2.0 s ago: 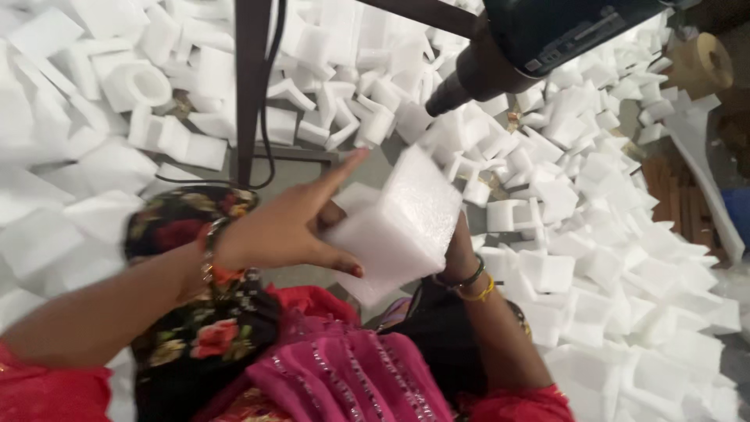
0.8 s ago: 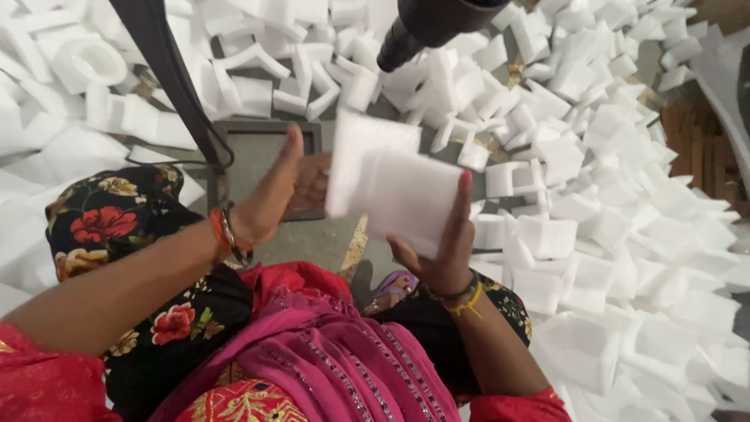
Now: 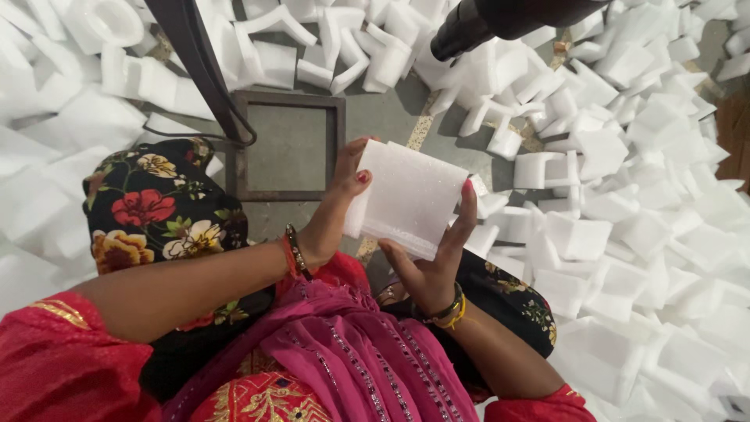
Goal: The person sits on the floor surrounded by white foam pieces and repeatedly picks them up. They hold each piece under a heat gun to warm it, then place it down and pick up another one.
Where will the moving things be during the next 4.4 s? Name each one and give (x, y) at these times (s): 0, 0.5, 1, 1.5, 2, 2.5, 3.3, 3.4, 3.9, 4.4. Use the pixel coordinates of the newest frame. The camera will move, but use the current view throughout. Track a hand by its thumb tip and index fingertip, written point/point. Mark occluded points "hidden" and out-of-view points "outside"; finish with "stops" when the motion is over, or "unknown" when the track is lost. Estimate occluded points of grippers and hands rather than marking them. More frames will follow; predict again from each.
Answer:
white L-shaped foam piece: (412, 199) (410, 205) (424, 161) (439, 94) (424, 170) (421, 176) (413, 163) (416, 164) (418, 149) (453, 53)
flat white foam square: (361, 193) (360, 184) (378, 151) (411, 56) (379, 163) (380, 174) (360, 155) (362, 156) (373, 148) (409, 55)
left hand: (365, 177)/(373, 145) (361, 182)/(363, 140) (352, 112)/(392, 90) (387, 4)/outside (368, 142)/(374, 89) (407, 242)/(388, 118) (391, 170)/(374, 91) (387, 168)/(374, 97) (348, 111)/(381, 101) (393, 8)/(425, 16)
right hand: (383, 245)/(470, 187) (379, 251)/(464, 191) (416, 186)/(467, 134) (464, 78)/(477, 40) (403, 198)/(471, 134) (436, 211)/(468, 143) (385, 225)/(483, 147) (386, 221)/(483, 147) (403, 175)/(465, 118) (461, 53)/(498, 11)

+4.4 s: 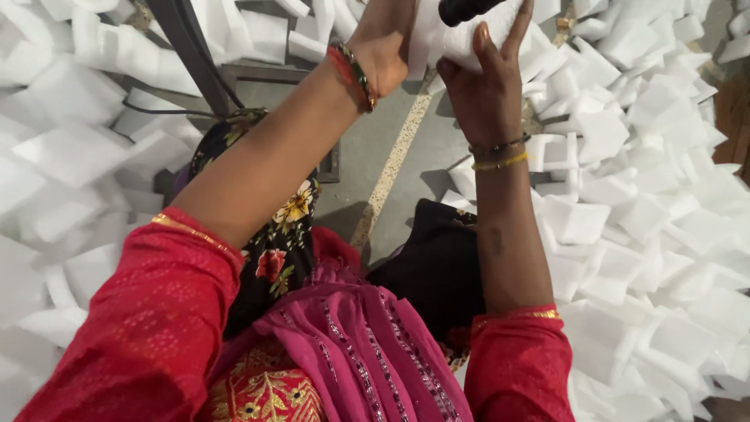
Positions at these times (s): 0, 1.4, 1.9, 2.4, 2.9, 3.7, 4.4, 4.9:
white L-shaped foam piece: (469, 35) (377, 173) (409, 187) (393, 204) hidden hidden hidden hidden
flat white foam square: (420, 35) (331, 181) (371, 169) (365, 175) hidden hidden hidden hidden
white L-shaped foam piece: hidden hidden hidden hidden hidden (319, 76) (356, 284) (412, 213)
flat white foam square: hidden hidden hidden hidden hidden outside (27, 185) (210, 166)
left hand: outside (334, 165)/(369, 173) (367, 196)/(385, 169) (360, 208)/(351, 179) (356, 289)/(373, 250) (360, 260)/(369, 236) (134, 161)/(74, 139) (279, 161)/(253, 77)
right hand: (481, 37)/outside (464, 184)/(480, 159) (442, 199)/(468, 158) (430, 220)/(442, 170) (607, 133)/(573, 135) (321, 97)/(325, 75) (367, 271)/(369, 252) (406, 242)/(468, 169)

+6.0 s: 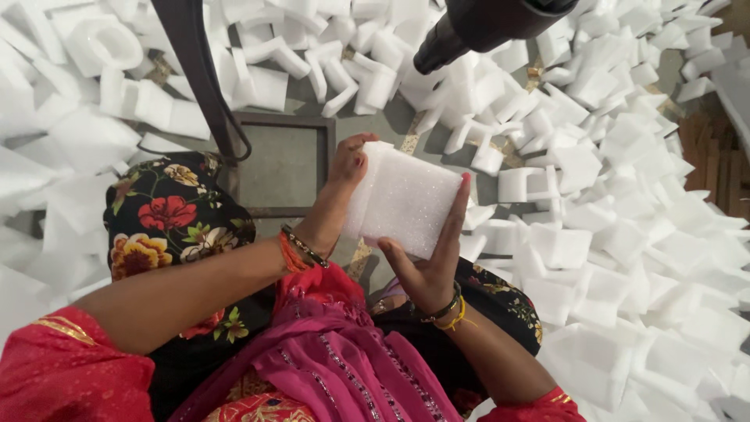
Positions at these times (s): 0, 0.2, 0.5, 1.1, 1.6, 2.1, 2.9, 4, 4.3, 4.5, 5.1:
white L-shaped foam piece: (412, 205) (407, 200) (412, 158) (444, 140) (414, 210) (399, 190) (404, 185) (426, 190) (422, 197) (404, 207) (402, 236)
flat white foam square: (363, 188) (362, 182) (372, 142) (407, 107) (371, 199) (348, 184) (361, 180) (385, 183) (387, 185) (371, 204) (354, 234)
left hand: (361, 156)/(375, 142) (357, 152)/(375, 138) (356, 106)/(397, 109) (395, 69)/(421, 66) (380, 189)/(382, 137) (382, 221)/(356, 129) (327, 140)/(377, 141) (407, 264)/(371, 170) (412, 255)/(366, 177) (399, 244)/(355, 204) (367, 282)/(374, 178)
right hand: (380, 242)/(468, 179) (380, 240)/(461, 176) (397, 185)/(454, 126) (438, 144)/(476, 93) (388, 249)/(459, 181) (386, 251)/(450, 169) (382, 215)/(448, 163) (397, 240)/(474, 198) (397, 242)/(458, 199) (380, 253)/(436, 192) (418, 305)/(439, 259)

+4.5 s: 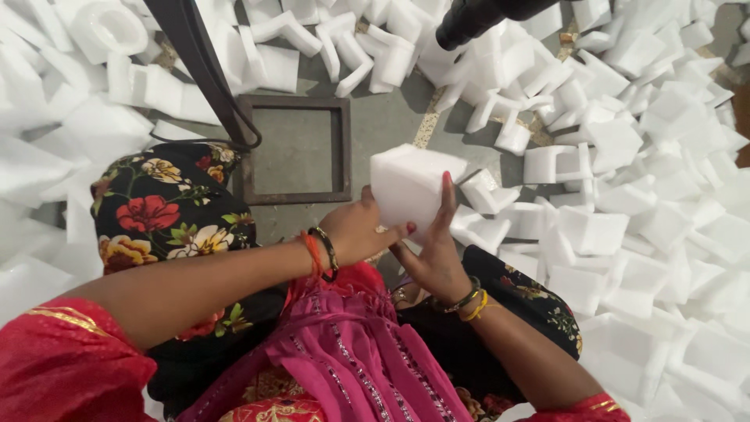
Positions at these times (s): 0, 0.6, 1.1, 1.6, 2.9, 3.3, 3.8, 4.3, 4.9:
white L-shaped foam piece: (418, 190) (418, 221) (434, 197) hidden hidden hidden hidden hidden hidden
flat white foam square: (384, 188) (369, 219) (403, 188) hidden hidden hidden hidden hidden hidden
white L-shaped foam piece: hidden hidden hidden hidden (278, 241) (135, 108) (135, 108) (225, 33) (181, 14)
flat white foam square: hidden hidden hidden hidden hidden hidden (69, 192) (46, 158) (44, 100)
left hand: (414, 229)/(367, 188) (382, 269)/(388, 160) (376, 256)/(377, 161) (349, 286)/(384, 237) outside outside outside (171, 168)/(133, 143) (30, 102)/(27, 96)
right hand: (394, 238)/(454, 174) (435, 292)/(457, 245) (466, 209)/(464, 198) (669, 166)/(642, 162) (405, 269)/(404, 256) (414, 243)/(413, 228) (352, 171)/(337, 144) (306, 77)/(330, 63) (332, 116)/(342, 85)

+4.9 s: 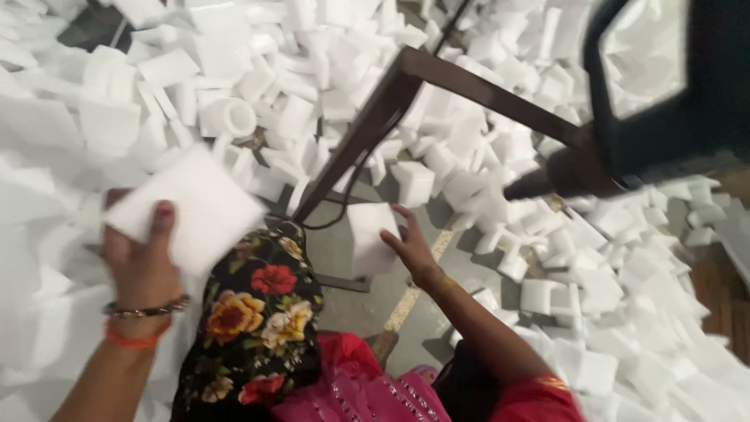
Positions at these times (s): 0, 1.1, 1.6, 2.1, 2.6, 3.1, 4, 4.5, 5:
white L-shaped foam piece: (374, 237) outside (655, 412) (636, 327) (601, 400) (638, 418) (645, 363) (625, 272) (677, 393)
flat white foam square: (187, 211) (465, 301) (455, 255) (490, 220) (467, 319) (455, 300) (454, 261) (497, 202) (476, 300)
left hand: (172, 207)/(163, 194) (462, 295)/(469, 256) (436, 221)/(467, 233) (476, 187)/(490, 170) (473, 323)/(482, 267) (476, 334)/(466, 243) (433, 208)/(461, 212) (487, 154)/(509, 169) (473, 305)/(486, 265)
right hand: (383, 233)/(394, 206) (469, 355)/(550, 325) (488, 284)/(510, 248) (524, 248)/(538, 211) (479, 353)/(549, 319) (463, 358)/(534, 309) (477, 277)/(528, 245) (528, 221)/(561, 192) (466, 333)/(526, 318)

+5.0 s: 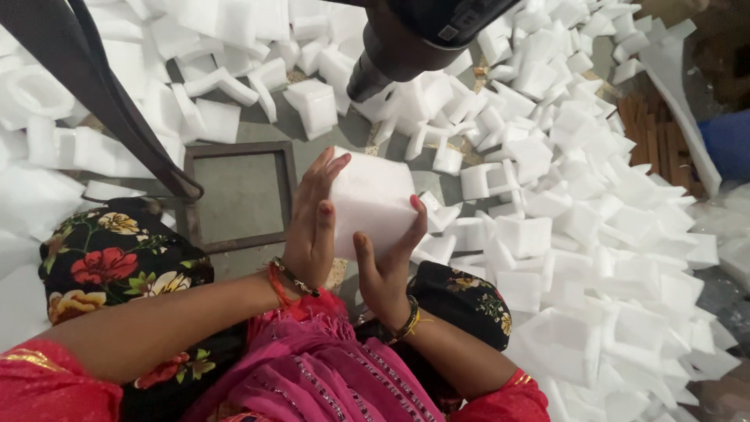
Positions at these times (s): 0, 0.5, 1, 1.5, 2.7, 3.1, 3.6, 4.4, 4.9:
white L-shaped foam piece: (375, 205) (398, 225) (401, 210) (432, 182) hidden hidden hidden hidden hidden
flat white foam square: (336, 199) (353, 226) (351, 220) (401, 185) hidden hidden hidden hidden hidden
white L-shaped foam piece: hidden hidden hidden hidden (223, 97) (293, 126) (418, 218) (368, 265) (385, 268)
left hand: (326, 205)/(342, 160) (384, 256)/(382, 174) (374, 271)/(403, 189) (376, 260)/(377, 179) (312, 342)/(327, 313) (291, 348)/(303, 322) outside (16, 340)/outside outside
right hand: (359, 237)/(415, 201) (385, 272)/(426, 247) (411, 250)/(429, 247) (470, 190)/(466, 173) (219, 137)/(199, 109) (257, 121)/(253, 122) (427, 257)/(445, 210) (375, 303)/(378, 296) (386, 306)/(392, 283)

